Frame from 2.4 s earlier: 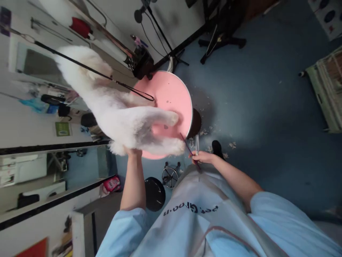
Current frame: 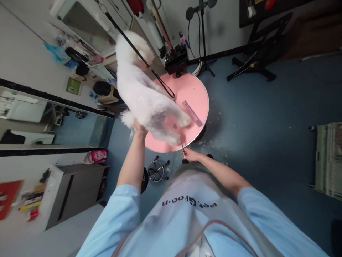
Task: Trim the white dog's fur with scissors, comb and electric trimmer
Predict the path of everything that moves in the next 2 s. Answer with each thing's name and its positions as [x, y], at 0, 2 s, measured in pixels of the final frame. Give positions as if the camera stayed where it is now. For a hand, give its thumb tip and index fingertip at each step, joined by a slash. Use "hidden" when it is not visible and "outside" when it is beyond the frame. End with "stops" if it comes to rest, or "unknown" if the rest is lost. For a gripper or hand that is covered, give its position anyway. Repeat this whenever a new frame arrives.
silver grooming scissors: [183, 149] [175, 147]

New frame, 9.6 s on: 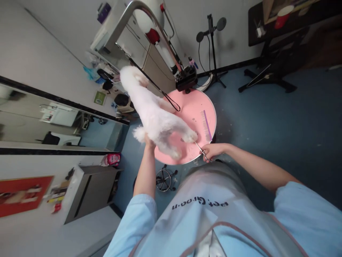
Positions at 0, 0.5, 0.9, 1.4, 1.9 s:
silver grooming scissors: [202, 151] [189, 145] [184, 152] [179, 149] [184, 154]
right hand: [206, 160]/[200, 156] [192, 150]/[189, 150] [188, 161]/[188, 160] [183, 158]/[182, 157] [188, 161]/[189, 160]

